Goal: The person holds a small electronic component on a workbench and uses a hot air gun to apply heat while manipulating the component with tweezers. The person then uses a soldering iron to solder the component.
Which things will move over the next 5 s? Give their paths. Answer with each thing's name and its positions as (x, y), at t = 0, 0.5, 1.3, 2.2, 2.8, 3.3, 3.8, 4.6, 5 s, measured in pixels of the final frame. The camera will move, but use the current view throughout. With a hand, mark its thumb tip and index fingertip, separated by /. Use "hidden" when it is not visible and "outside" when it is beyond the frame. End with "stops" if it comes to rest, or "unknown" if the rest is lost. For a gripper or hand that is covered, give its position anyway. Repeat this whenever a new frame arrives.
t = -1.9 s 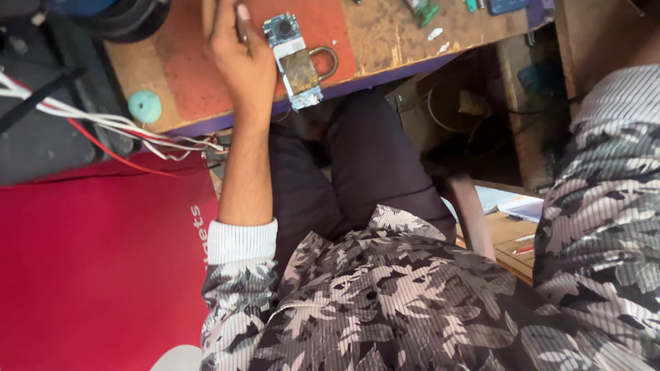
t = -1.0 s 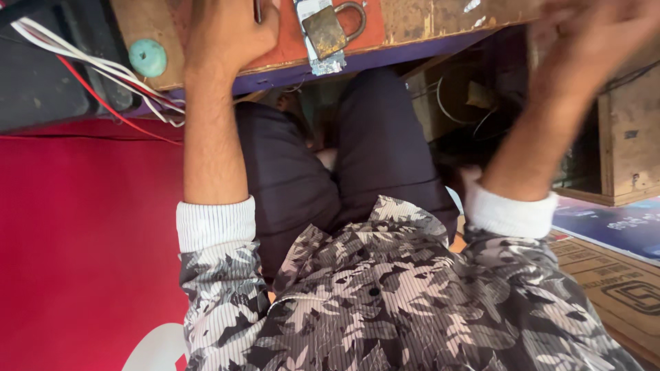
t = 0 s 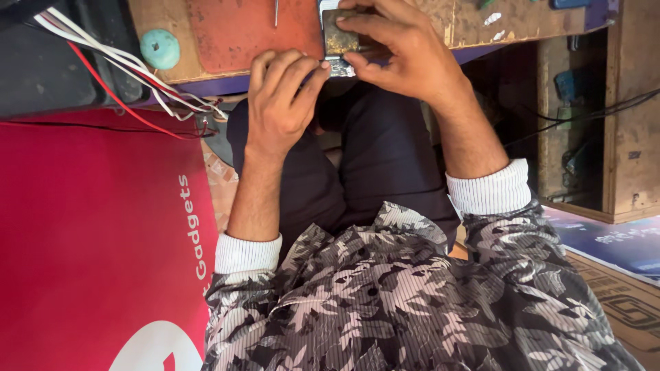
right hand: (351, 59)/(346, 23) (400, 11)/outside (402, 15)/(404, 10) (356, 76)/(359, 65) (351, 81)/(352, 67) (348, 82)/(351, 70) (347, 85)/(350, 69) (349, 83)/(353, 70) (443, 9)/outside

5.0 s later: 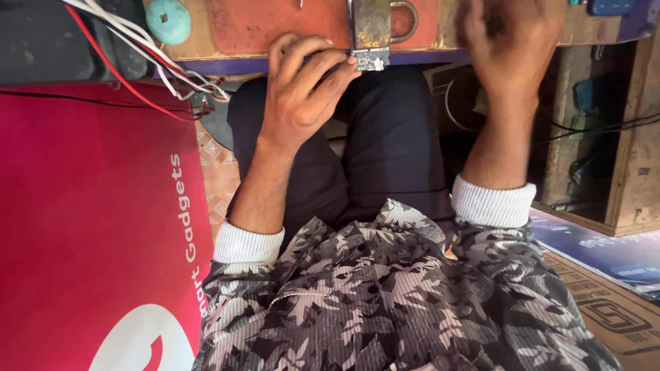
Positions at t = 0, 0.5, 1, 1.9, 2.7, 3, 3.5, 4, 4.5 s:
phone circuit board: (369, 29) (369, 24) (370, 26) (374, 32) (373, 32) (374, 32) (374, 30) (377, 21) (378, 12)
green-capped flux syringe: hidden hidden outside (464, 21) (457, 22) (458, 23) (456, 26) (455, 26) (554, 2)

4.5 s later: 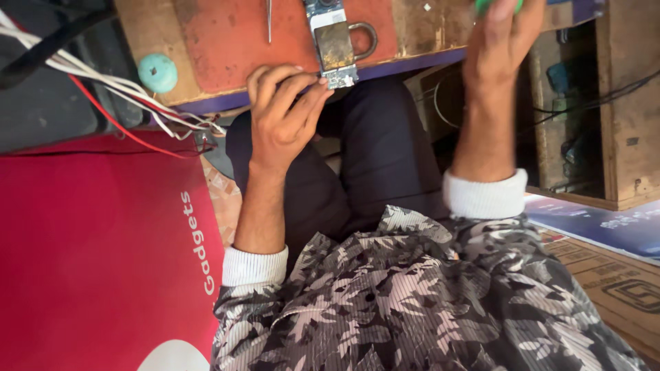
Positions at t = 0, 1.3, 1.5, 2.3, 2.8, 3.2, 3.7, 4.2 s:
green-capped flux syringe: (489, 5) outside stops
left hand: (328, 92)/(322, 83) (279, 127)/(245, 102) (75, 97)/(29, 78) (239, 217)/(235, 215) (237, 213)/(235, 207) (238, 215)/(239, 205) (240, 214)/(238, 202) (239, 212)/(235, 199)
right hand: (505, 0)/outside outside outside outside outside outside outside outside

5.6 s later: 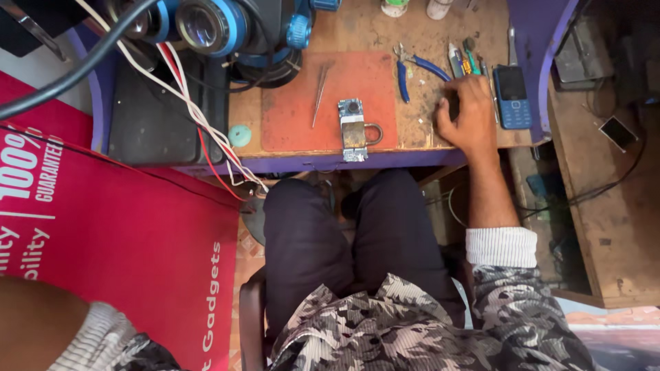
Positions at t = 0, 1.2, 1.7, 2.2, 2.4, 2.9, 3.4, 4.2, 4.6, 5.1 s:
metal tweezers: (320, 93) (320, 93) (320, 93) hidden hidden hidden hidden (375, 191) stops
hot air gun: hidden (323, 224) (360, 225) (370, 210) (369, 210) (359, 211) (356, 208) (347, 206) stops
left hand: (264, 289)/(256, 271) (339, 242)/(335, 230) (368, 221)/(364, 213) (374, 215)/(367, 201) (375, 214)/(368, 200) (369, 211)/(357, 201) (366, 206)/(354, 200) (359, 202)/(347, 197) stops

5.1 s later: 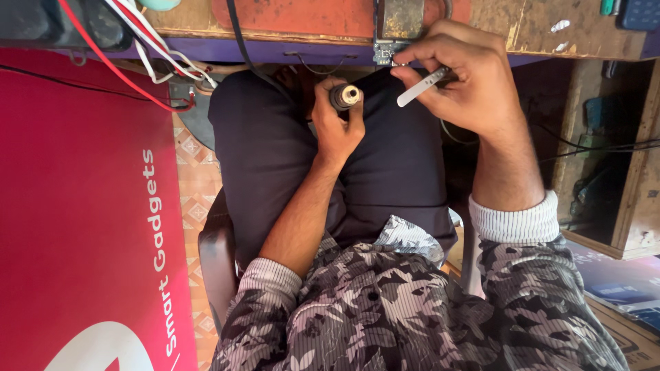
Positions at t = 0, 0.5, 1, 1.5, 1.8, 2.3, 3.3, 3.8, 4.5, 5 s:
metal tweezers: (428, 83) (429, 82) (435, 79) (578, 22) (522, 26) (487, 55) (477, 62) (481, 61) stops
hot air gun: (344, 97) (344, 96) (345, 96) (361, 87) (363, 82) (365, 81) stops
left hand: (357, 95)/(343, 83) (358, 94)/(343, 83) (358, 95)/(343, 83) (367, 94)/(353, 74) (369, 93)/(354, 69) (370, 93)/(353, 66) (372, 91)/(354, 65) stops
right hand: (395, 73)/(406, 60) (397, 74)/(409, 59) (396, 83)/(408, 56) (541, 44)/(515, 30) (525, 39)/(498, 23) (433, 60)/(453, 48) (417, 67)/(435, 57) (422, 63)/(441, 56) (424, 63)/(443, 55) (424, 68)/(443, 53)

